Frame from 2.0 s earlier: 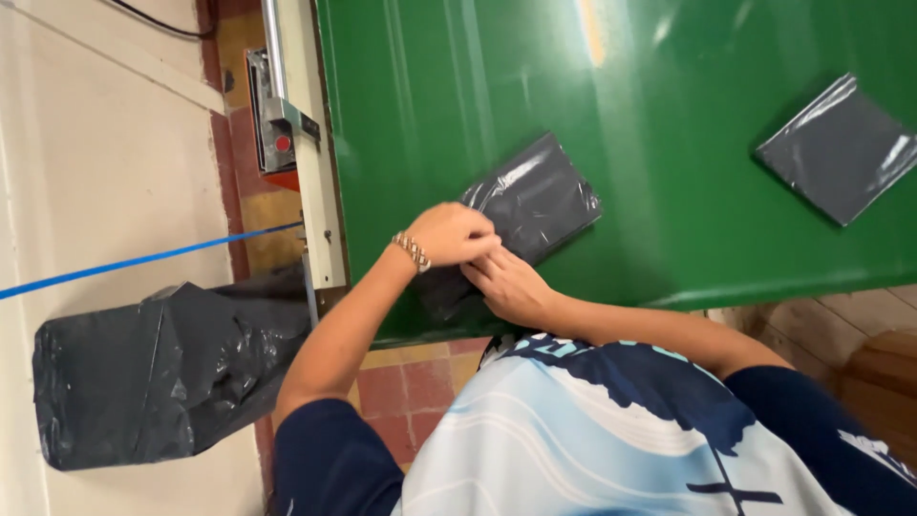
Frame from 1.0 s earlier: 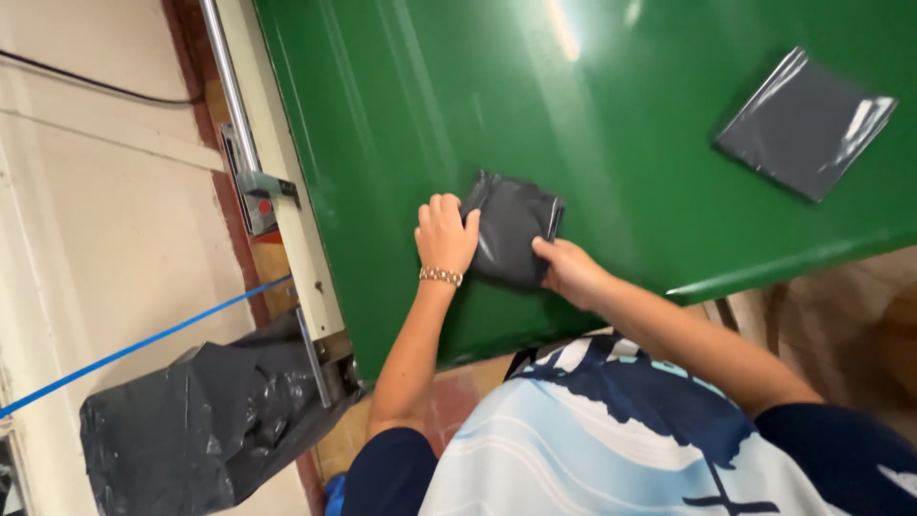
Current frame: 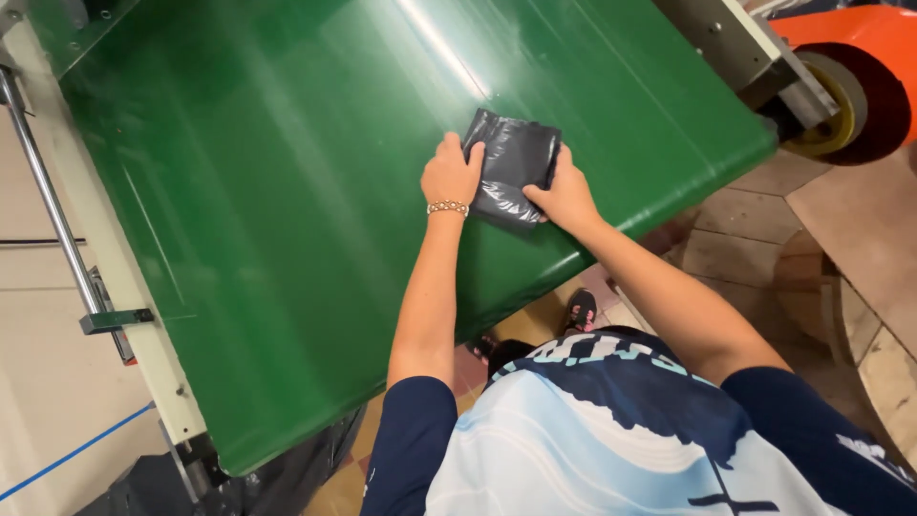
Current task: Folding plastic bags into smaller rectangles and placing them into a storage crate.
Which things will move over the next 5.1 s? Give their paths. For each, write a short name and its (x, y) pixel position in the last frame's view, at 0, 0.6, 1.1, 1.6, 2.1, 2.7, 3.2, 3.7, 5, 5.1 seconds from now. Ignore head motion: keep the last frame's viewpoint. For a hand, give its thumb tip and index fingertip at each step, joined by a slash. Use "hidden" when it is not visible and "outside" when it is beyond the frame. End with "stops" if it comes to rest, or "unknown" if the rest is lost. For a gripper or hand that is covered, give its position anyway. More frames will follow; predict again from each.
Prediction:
black plastic bag: (512, 168) (599, 181) outside hidden hidden (888, 329) stops
black plastic bag: (516, 172) (576, 196) outside hidden hidden hidden hidden hidden hidden hidden
black plastic bag: hidden hidden hidden hidden outside outside (487, 171) (501, 196) stops
left hand: (483, 145)/(459, 152) (571, 179)/(572, 157) (582, 263)/(586, 257) (509, 299)/(505, 298) (410, 348)/(406, 349) (457, 335)/(452, 310) (482, 282)/(483, 282) (482, 280)/(476, 283) (477, 280)/(472, 287) (481, 286)/(477, 288)
right hand: (514, 195)/(551, 144) (605, 181)/(620, 114) outside outside (540, 168)/(550, 143) (598, 167)/(624, 138) (653, 236)/(681, 239) (545, 312)/(550, 316) (550, 302)/(555, 301) (549, 298)/(554, 297)

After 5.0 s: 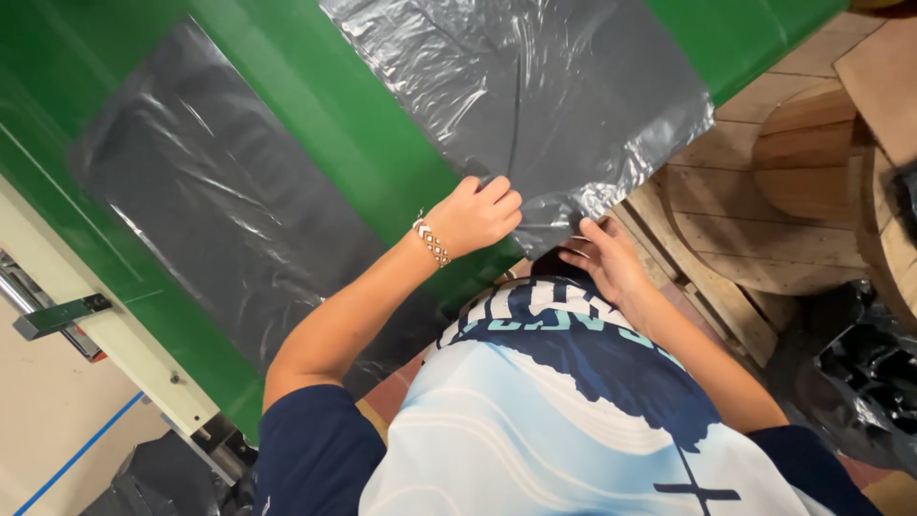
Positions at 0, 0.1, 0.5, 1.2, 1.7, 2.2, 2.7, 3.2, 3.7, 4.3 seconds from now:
black plastic bag: (530, 100) (527, 97) (512, 59) (475, 47) (443, 23) (440, 15) (449, 31) (457, 37) (454, 51) (500, 51)
left hand: (513, 208)/(505, 216) (515, 213)/(508, 216) (538, 209)/(549, 184) (483, 207)/(497, 181) (339, 46)/(332, 69) (353, 26)/(322, 19) (317, 69)/(370, 37) (388, 106)/(348, 86) (452, 128)/(390, 90) (477, 68)/(488, 85)
right hand: (585, 220)/(585, 218) (584, 215)/(585, 213) (580, 205)/(588, 185) (689, 75)/(688, 54) outside outside outside (547, 35)/(534, 1) (497, 8)/outside (518, 146)/(483, 138)

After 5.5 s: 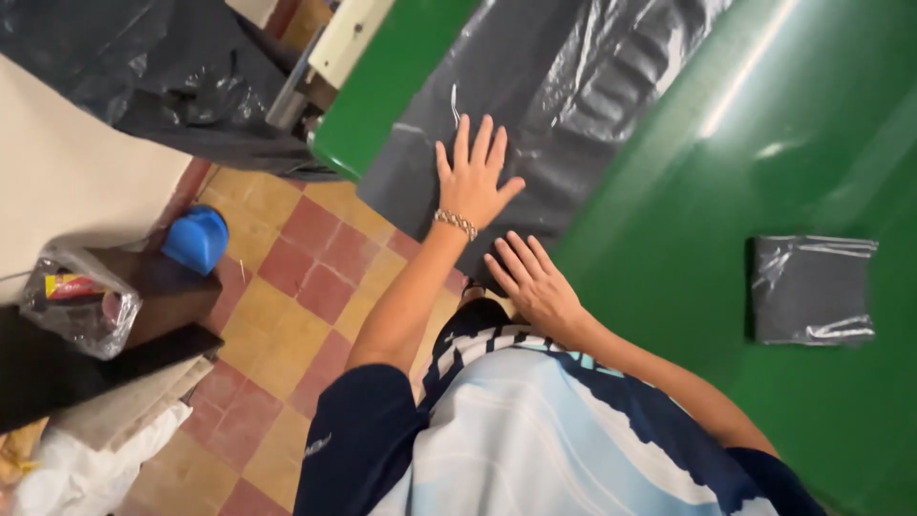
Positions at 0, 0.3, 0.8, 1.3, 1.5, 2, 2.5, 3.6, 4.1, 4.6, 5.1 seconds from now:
black plastic bag: (537, 100) (536, 86) (577, 30) (602, 29) (594, 20) (585, 14) (560, 50) (566, 48) (572, 81) (557, 87) (607, 75)
left hand: (521, 183)/(502, 132) (512, 203)/(498, 151) outside outside (582, 21)/outside outside/(573, 4) outside (482, 65)/(487, 26) (500, 146)/(486, 142) (576, 40)/(556, 82) outside/(575, 67)
right hand: (516, 286)/(485, 258) (494, 263)/(492, 255) (679, 23)/(688, 25) outside (686, 3)/outside outside (577, 111)/(595, 80) (612, 61)/(628, 16) (499, 148)/(501, 111) (506, 157)/(503, 105) (576, 144)/(566, 141)

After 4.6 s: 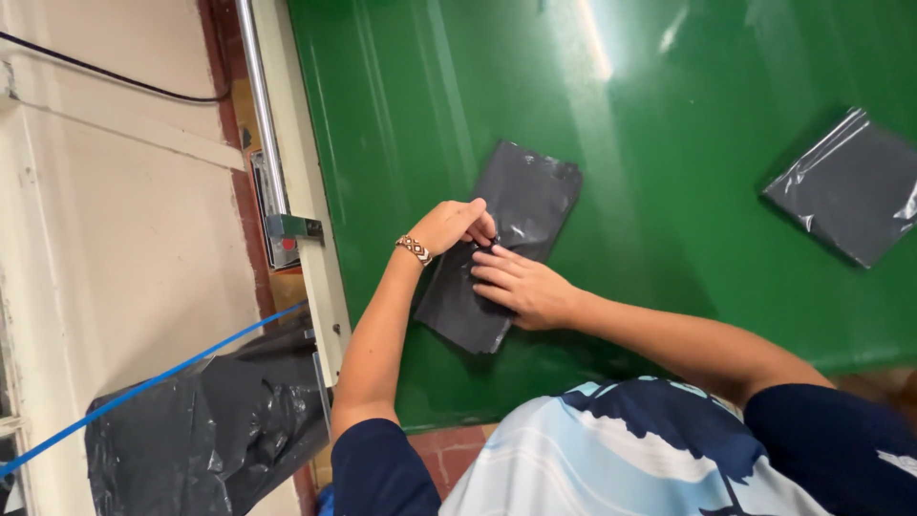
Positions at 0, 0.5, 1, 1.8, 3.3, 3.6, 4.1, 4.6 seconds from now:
black plastic bag: (848, 186) (848, 186) (848, 186) (854, 195) outside hidden hidden hidden
black plastic bag: (502, 244) (525, 197) (530, 199) (846, 184) outside outside outside outside
left hand: (482, 200)/(495, 232) (445, 180)/(496, 207) (502, 175)/(486, 173) (837, 145)/(797, 139) outside outside outside outside
right hand: (512, 312)/(477, 289) (549, 249)/(541, 254) (554, 218)/(548, 223) (881, 200)/outside outside outside outside outside

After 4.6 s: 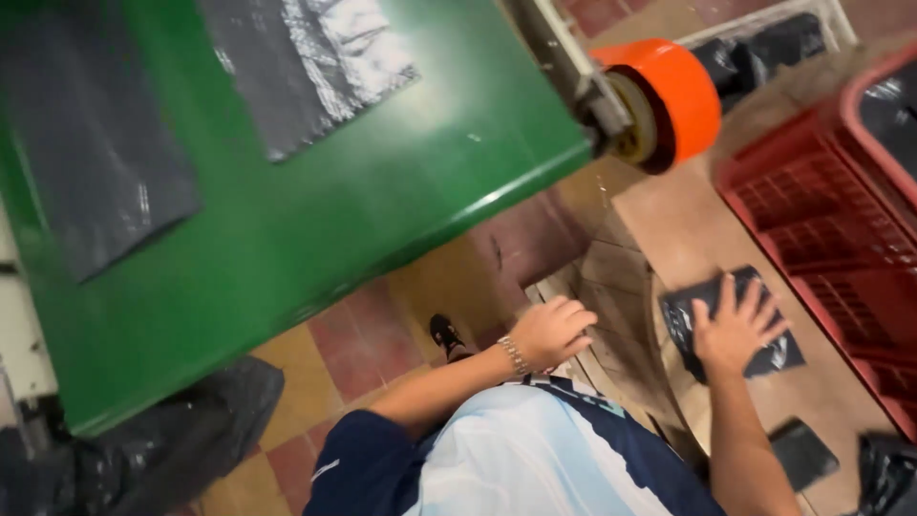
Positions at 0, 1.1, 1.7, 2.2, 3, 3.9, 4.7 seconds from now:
black plastic bag: (728, 327) (693, 306) (693, 306) (693, 306) (693, 306) (693, 306) hidden
black plastic bag: (308, 60) (293, 162) (323, 113) (329, 111) (325, 145) (322, 154) (371, 141)
left hand: (590, 339)/(591, 323) (323, 301)/(328, 293) (240, 96)/(243, 105) (237, 85)/(225, 88) (272, 190)/(266, 183) (345, 227)/(346, 232) (346, 132)/(333, 146)
right hand: (696, 301)/(731, 274) (509, 235)/(507, 223) (344, 10)/(359, 32) (352, 56)/(359, 39) (399, 141)/(388, 139) (336, 229)/(324, 209) (414, 168)/(409, 167)

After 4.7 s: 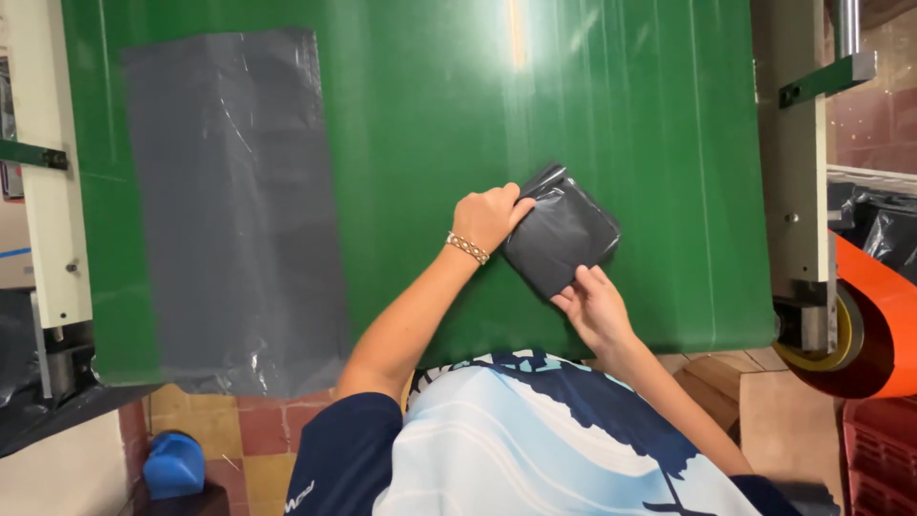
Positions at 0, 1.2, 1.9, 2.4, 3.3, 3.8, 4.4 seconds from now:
black plastic bag: (560, 232) (523, 234) stops
black plastic bag: (234, 212) (242, 235) (218, 218) (275, 146) (240, 154) (233, 183) (265, 183)
left hand: (533, 205)/(506, 207) (304, 312)/(270, 279) (187, 266)/(241, 274) (175, 147)/(172, 146) (97, 115)/(201, 129) (150, 175)/(113, 150) (182, 138)/(188, 131)
right hand: (579, 267)/(574, 261) (375, 384)/(324, 360) (299, 316)/(284, 307) (279, 53)/(290, 54) (263, 118)/(248, 97) (256, 210)/(272, 209) (291, 140)/(293, 125)

